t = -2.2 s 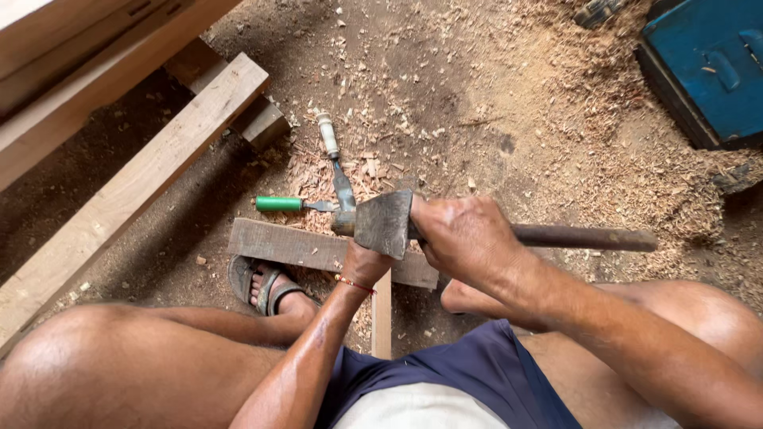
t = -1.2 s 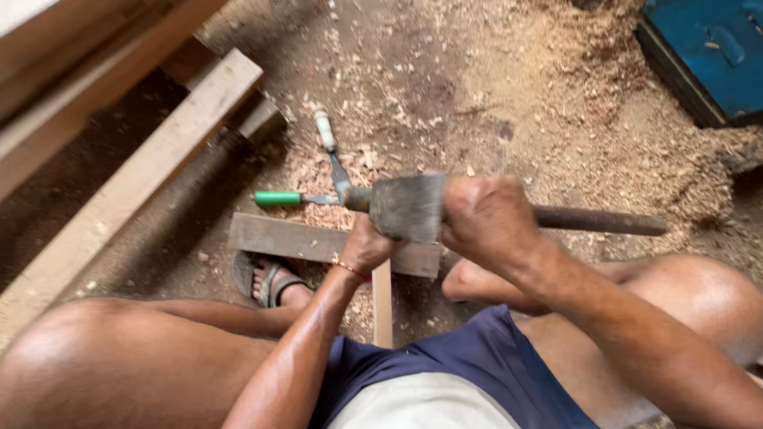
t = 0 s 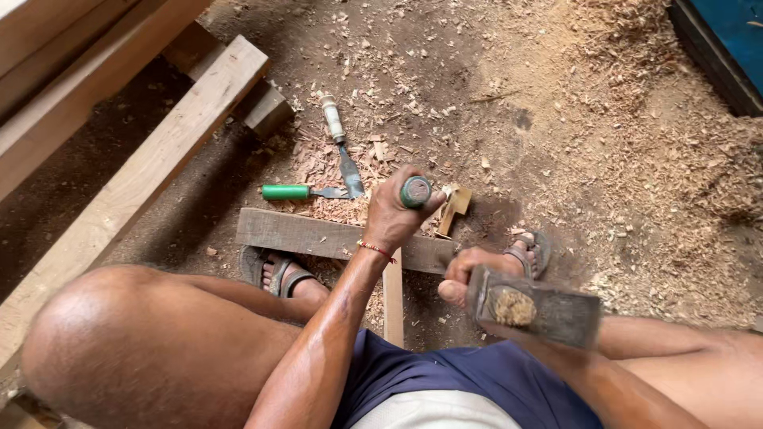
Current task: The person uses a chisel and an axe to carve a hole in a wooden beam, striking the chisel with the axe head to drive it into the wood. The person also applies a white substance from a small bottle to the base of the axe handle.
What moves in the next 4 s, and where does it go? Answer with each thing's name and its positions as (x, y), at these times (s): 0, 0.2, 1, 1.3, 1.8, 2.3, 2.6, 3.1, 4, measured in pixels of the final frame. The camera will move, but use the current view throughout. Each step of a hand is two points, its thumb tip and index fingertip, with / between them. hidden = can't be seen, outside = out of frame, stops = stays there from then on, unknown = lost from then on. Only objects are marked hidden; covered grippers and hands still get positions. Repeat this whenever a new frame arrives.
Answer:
axe with wooden handle: (532, 310) (510, 317) (497, 319) (484, 333) (486, 335) (482, 339) (484, 335) (480, 330) (481, 337)
long green-handled chisel with metal cap: (414, 193) (416, 195) (413, 228) (382, 143) (395, 172) (404, 214) (383, 164) (395, 181) (410, 245)
left hand: (446, 198)/(427, 187) (455, 201)/(420, 176) (444, 236)/(427, 226) (443, 129)/(418, 135) (451, 175)/(424, 172) (434, 231)/(417, 225) (415, 181)/(401, 161) (425, 201)/(417, 174) (430, 272)/(428, 246)
right hand: (439, 288)/(458, 289) (432, 301)/(444, 298) (420, 317)/(431, 308) (411, 330)/(424, 315) (414, 327)/(429, 317) (412, 335)/(444, 319) (413, 332)/(442, 316) (413, 328)/(440, 310) (415, 350)/(418, 332)

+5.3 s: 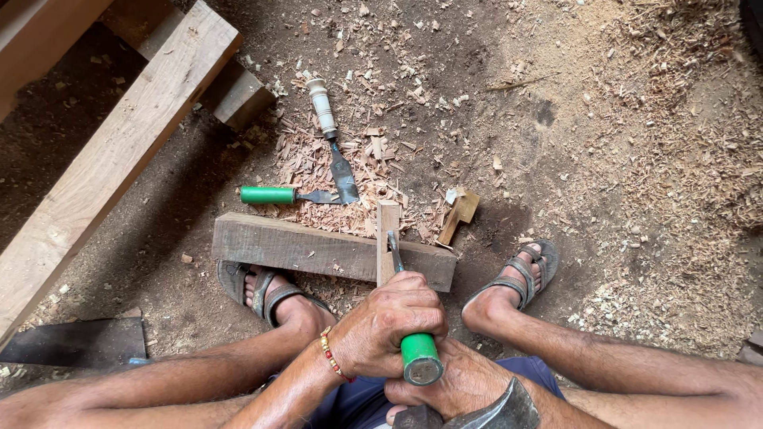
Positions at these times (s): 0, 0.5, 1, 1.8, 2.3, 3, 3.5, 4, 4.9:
axe with wooden handle: (489, 412) (489, 413) (495, 411) (515, 407) (516, 409) (544, 334) (469, 416) outside (539, 294)
long green-handled chisel with metal cap: (412, 325) (408, 319) (421, 317) (428, 327) (409, 334) (415, 323) (412, 321) (427, 290) (426, 296)
left hand: (430, 362)/(431, 339) (433, 353)/(426, 324) (445, 348)/(437, 319) (443, 354)/(450, 332) (429, 370)/(427, 339) (435, 351)/(436, 330) (439, 360)/(434, 322) (428, 319)/(442, 305) (425, 318)/(437, 307)
right hand: (402, 425)/(411, 400) (404, 424)/(416, 400) (405, 424)/(418, 401) (411, 421)/(422, 406) (403, 420)/(416, 402) (486, 417)/(505, 401) (472, 361)/(481, 349) (470, 364)/(476, 349) (506, 332)/(507, 314)

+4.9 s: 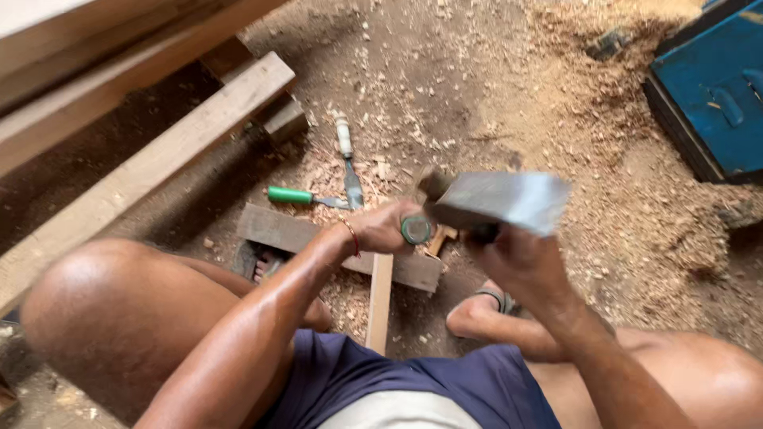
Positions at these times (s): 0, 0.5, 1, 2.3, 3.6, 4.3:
axe with wooden handle: (495, 203) (481, 205) (470, 211) (518, 271) (423, 311) (419, 309)
long green-handled chisel with metal cap: (414, 229) (413, 233) (406, 228) (399, 150) (407, 247) (407, 246)
left hand: (411, 249)/(422, 238) (408, 248)/(420, 240) (410, 245)/(412, 242) (429, 167)/(422, 151) (414, 268)/(420, 247) (411, 268)/(420, 248)
right hand: (472, 236)/(474, 223) (464, 241)/(459, 212) (459, 240)/(459, 225) (445, 251)/(445, 246) (392, 312)/(398, 292) (390, 316)/(417, 304)

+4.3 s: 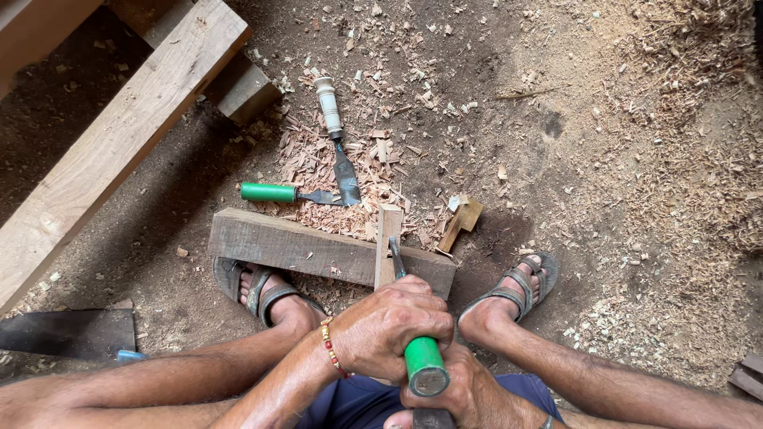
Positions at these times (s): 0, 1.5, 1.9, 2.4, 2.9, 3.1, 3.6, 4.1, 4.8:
axe with wooden handle: (433, 419) (460, 388) (459, 390) (461, 383) (497, 305) (665, 399) outside (698, 422) (554, 363)
long green-handled chisel with metal cap: (417, 337) (415, 336) (414, 336) (412, 338) (396, 284) (424, 290) (429, 280) (426, 280) (417, 278)
left hand: (423, 370)/(434, 347) (431, 368)/(435, 343) (431, 369)/(436, 348) (427, 374)/(435, 340) (420, 331)/(444, 308) (422, 317)/(447, 297) (426, 307)/(441, 297) (423, 307)/(433, 297) (433, 307)/(444, 297)
right hand: outside/(430, 403) (491, 367)/(491, 357) (487, 373)/(488, 358) (489, 357)/(484, 330) (460, 370)/(477, 355) (464, 366)/(479, 354) (543, 383)/(566, 371) (508, 352)/(521, 341) (488, 341)/(494, 333)

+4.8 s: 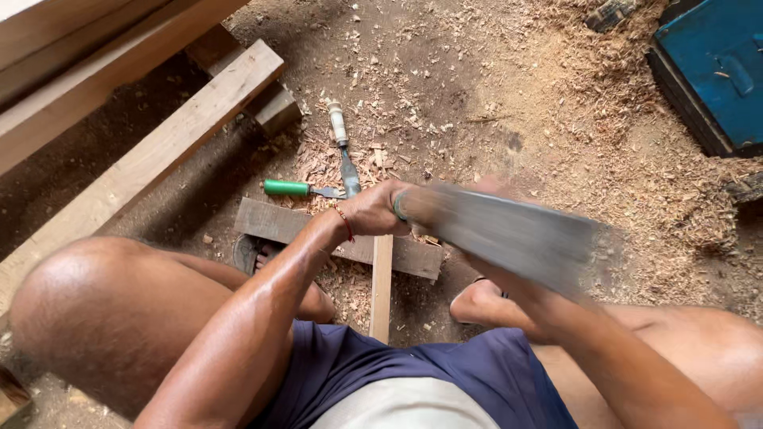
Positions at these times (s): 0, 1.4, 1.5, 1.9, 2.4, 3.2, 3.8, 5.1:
axe with wooden handle: (501, 235) (489, 202) (567, 248) (492, 208) (502, 202) (500, 193) (493, 191) (462, 140)
long green-handled chisel with metal cap: (401, 206) (394, 210) (404, 210) (399, 209) (398, 141) (347, 165) (337, 200) (360, 207)
left hand: (414, 231)/(422, 223) (399, 235)/(410, 223) (405, 234)/(414, 222) (413, 226)/(410, 214) (420, 139)/(408, 129) (374, 176)/(354, 155) (347, 212)/(330, 189) (389, 221)/(380, 199)
right hand: (452, 228)/(455, 217) (462, 217)/(461, 209) (471, 212)/(470, 203) (442, 211)/(451, 197) (451, 194)/(451, 198) (446, 191)/(448, 192) (439, 193)/(443, 195) (425, 199)/(431, 179)

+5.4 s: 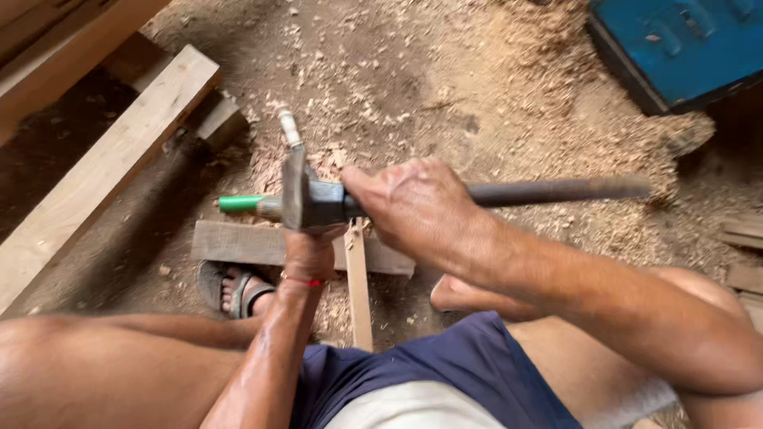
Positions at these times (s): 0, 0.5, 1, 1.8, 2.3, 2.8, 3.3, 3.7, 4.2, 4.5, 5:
axe with wooden handle: (316, 199) (320, 202) (345, 195) (405, 221) (390, 217) (473, 220) (488, 201) (602, 227) (672, 228) (663, 222) (523, 190)
long green-handled chisel with metal cap: (273, 209) (282, 209) (307, 199) (326, 204) (333, 208) (363, 222) (401, 152) (446, 201) (442, 206) stops
left hand: (325, 198)/(329, 185) (361, 227)/(345, 198) (373, 216)/(367, 197) (378, 208)/(371, 196) (380, 211)/(374, 200) (395, 227)/(383, 216) (405, 198)/(417, 166) (442, 225)/(464, 195) (435, 228)/(459, 200) stops
right hand: (383, 199)/(371, 183) (376, 201)/(367, 187) (405, 213)/(398, 206) (416, 233)/(412, 218) (416, 218)/(415, 205) (413, 209)/(417, 210) (434, 198)/(437, 203) (668, 198)/(650, 215) (645, 198)/(629, 221) (610, 189)/(599, 209) (486, 209)/(493, 199)

